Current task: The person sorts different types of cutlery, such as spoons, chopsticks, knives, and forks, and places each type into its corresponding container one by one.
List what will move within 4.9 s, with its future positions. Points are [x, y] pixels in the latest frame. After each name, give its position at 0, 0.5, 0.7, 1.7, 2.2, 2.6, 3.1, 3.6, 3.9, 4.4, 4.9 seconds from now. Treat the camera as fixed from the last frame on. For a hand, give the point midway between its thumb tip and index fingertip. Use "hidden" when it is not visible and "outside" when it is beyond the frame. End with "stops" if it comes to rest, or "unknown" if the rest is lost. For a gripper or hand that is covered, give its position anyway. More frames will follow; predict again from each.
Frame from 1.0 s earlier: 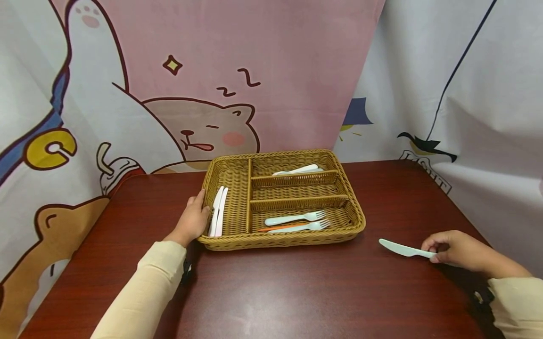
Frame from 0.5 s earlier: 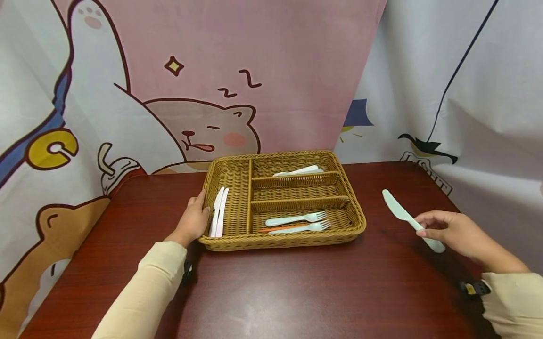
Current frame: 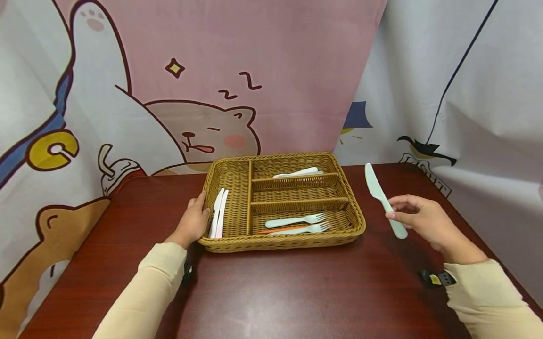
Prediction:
pale green plastic knife: [384, 201] [348, 188] [333, 185] [276, 182] [251, 189] [238, 192] [224, 197] [219, 200] [218, 204] [217, 208] [214, 211]
right hand: [394, 210] [355, 197] [339, 194] [281, 189] [256, 193] [242, 195] [227, 199] [224, 202] [222, 206] [221, 212] [221, 216]

